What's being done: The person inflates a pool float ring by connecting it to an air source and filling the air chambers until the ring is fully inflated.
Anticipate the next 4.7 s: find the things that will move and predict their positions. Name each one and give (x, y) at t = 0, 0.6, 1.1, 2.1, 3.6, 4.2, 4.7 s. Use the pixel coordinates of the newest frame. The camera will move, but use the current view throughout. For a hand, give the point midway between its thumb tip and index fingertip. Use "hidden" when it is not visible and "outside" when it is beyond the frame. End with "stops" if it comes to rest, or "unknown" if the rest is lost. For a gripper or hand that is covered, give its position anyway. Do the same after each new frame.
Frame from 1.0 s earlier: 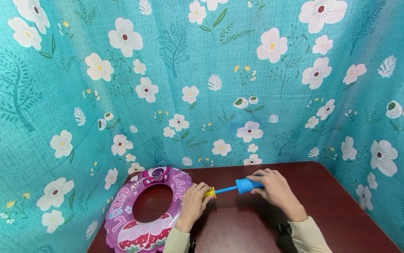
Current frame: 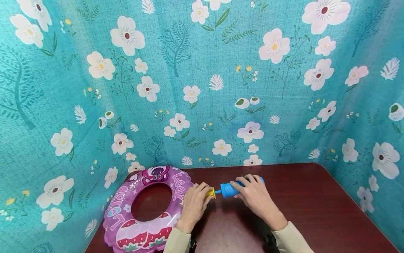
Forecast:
blue hand air pump with yellow nozzle: (232, 189) (233, 188) (249, 181) (242, 180) (242, 178) (239, 179) (225, 186)
right hand: (236, 190) (238, 189) (258, 181) (251, 180) (251, 179) (247, 180) (228, 188)

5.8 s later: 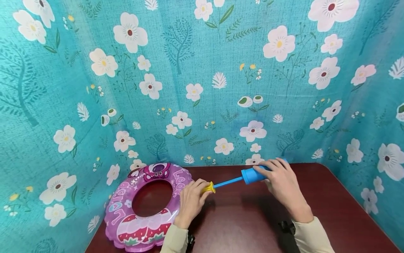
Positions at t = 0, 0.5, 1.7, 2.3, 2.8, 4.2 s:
blue hand air pump with yellow nozzle: (250, 176) (231, 182) (243, 172) (225, 182) (236, 176) (241, 179)
right hand: (263, 174) (239, 183) (254, 168) (231, 182) (247, 174) (252, 178)

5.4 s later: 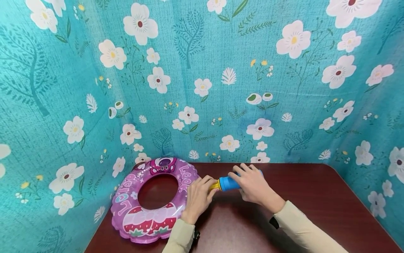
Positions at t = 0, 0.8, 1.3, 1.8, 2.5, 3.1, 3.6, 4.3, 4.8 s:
blue hand air pump with yellow nozzle: (231, 183) (255, 178) (249, 178) (234, 182) (241, 180) (247, 179) (236, 182) (247, 179) (240, 181)
right hand: (237, 183) (264, 177) (257, 178) (240, 181) (248, 179) (255, 179) (242, 182) (255, 180) (246, 181)

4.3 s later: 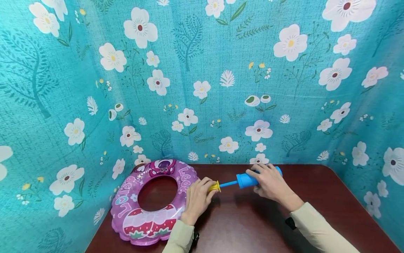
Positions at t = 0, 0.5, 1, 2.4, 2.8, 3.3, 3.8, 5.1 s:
blue hand air pump with yellow nozzle: (246, 180) (240, 181) (229, 181) (230, 182) (236, 181) (251, 177) (233, 181) (248, 176)
right hand: (254, 181) (245, 181) (234, 182) (236, 181) (244, 181) (260, 175) (240, 180) (255, 173)

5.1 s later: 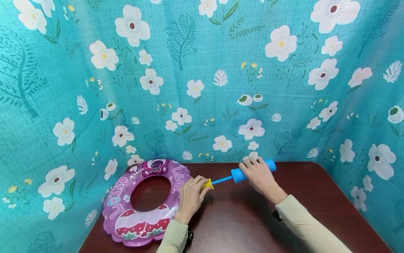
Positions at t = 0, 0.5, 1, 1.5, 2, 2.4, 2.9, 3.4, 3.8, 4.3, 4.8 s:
blue hand air pump with yellow nozzle: (241, 174) (223, 178) (231, 176) (240, 173) (223, 178) (227, 178) (245, 172) (230, 176) (221, 178) (239, 171) (245, 168)
right hand: (248, 171) (227, 176) (239, 174) (246, 168) (227, 176) (233, 176) (252, 168) (234, 173) (225, 176) (246, 167) (251, 163)

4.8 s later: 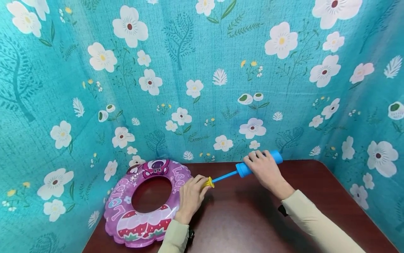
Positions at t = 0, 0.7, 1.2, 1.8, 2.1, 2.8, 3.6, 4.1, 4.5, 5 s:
blue hand air pump with yellow nozzle: (246, 168) (224, 177) (235, 175) (244, 172) (233, 176) (227, 179) (242, 172) (226, 177) (229, 178) (248, 171)
right hand: (252, 163) (228, 177) (241, 174) (251, 169) (240, 172) (233, 178) (248, 169) (231, 176) (235, 176) (256, 167)

